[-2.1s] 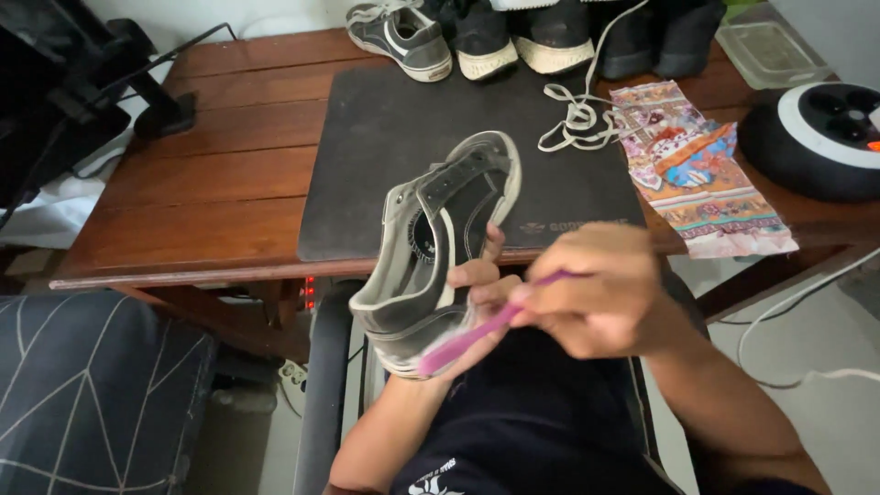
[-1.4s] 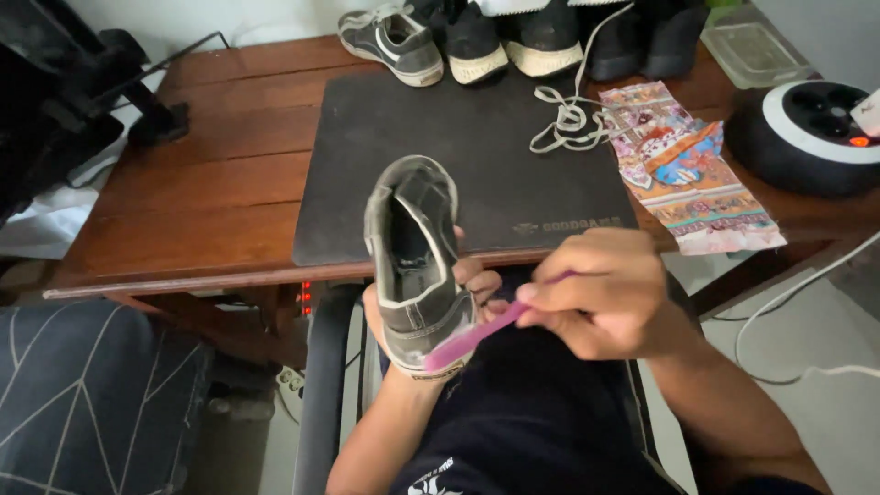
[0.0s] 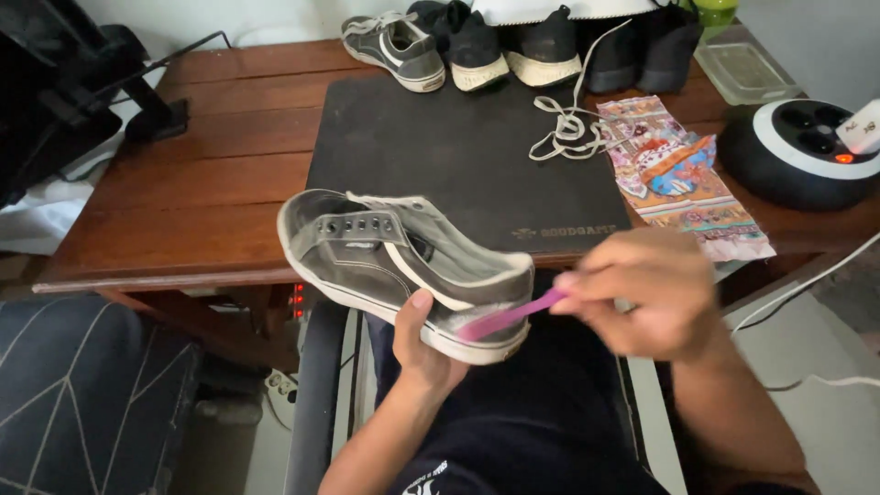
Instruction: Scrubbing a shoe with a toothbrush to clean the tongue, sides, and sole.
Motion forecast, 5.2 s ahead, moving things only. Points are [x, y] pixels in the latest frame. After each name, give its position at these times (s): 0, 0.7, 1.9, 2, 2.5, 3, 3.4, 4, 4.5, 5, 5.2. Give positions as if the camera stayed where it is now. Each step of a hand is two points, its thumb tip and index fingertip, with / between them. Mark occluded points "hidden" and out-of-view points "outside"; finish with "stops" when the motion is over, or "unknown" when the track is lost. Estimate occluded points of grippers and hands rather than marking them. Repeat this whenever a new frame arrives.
unlaced dark gray sneaker with white stripe: [403, 275] [428, 274] [451, 234] [442, 231] [473, 238] [465, 230] [464, 232] [402, 211] [328, 209] [369, 198] [339, 197]
pink toothbrush: [525, 311] [548, 302] [550, 259] [556, 249] [495, 310] [543, 251] [524, 276] [550, 250] [565, 240] [520, 270] [546, 253]
left hand: [425, 293]/[463, 262] [407, 288]/[471, 253] [417, 224]/[493, 215] [403, 226]/[483, 202] [430, 223]/[521, 217] [469, 244]/[516, 219] [422, 240]/[494, 226] [418, 237]/[429, 188] [432, 241]/[400, 191] [460, 237]/[432, 196] [404, 243]/[413, 213]
right hand: [549, 306]/[564, 294] [581, 278]/[590, 290] [573, 247]/[591, 258] [581, 239]/[599, 255] [514, 289]/[522, 293] [560, 242]/[574, 249] [543, 261]/[549, 260] [572, 240]/[583, 240] [589, 228]/[603, 232] [537, 263]/[546, 268] [566, 247]/[575, 255]

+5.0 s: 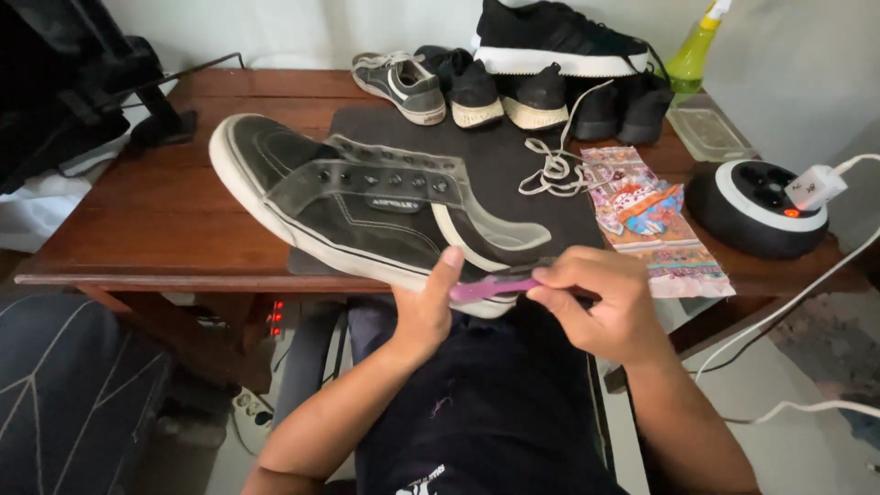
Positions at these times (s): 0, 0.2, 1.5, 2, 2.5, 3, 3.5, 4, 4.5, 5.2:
unlaced dark gray sneaker with white stripe: [374, 213] [341, 212] [349, 214] [371, 205] [396, 210] [384, 209] [388, 211] [336, 208] [307, 201] [317, 209]
pink toothbrush: [513, 286] [537, 271] [514, 275] [534, 266] [506, 274] [524, 272] [518, 283] stops
left hand: [457, 256]/[433, 217] [400, 261]/[410, 234] [394, 254]/[407, 220] [413, 227]/[405, 192] [415, 220]/[431, 189] [380, 210]/[400, 184] [372, 213]/[399, 184] [388, 236]/[388, 198] [407, 236]/[365, 210] [409, 249]/[371, 226]
right hand: [529, 280]/[537, 286] [555, 267]/[563, 275] [529, 272]/[543, 281] [556, 263]/[567, 273] [526, 272]/[537, 281] [536, 272]/[548, 276] [533, 270]/[544, 285] [540, 277]/[550, 282] [543, 276]/[550, 278] [533, 280]/[543, 280]

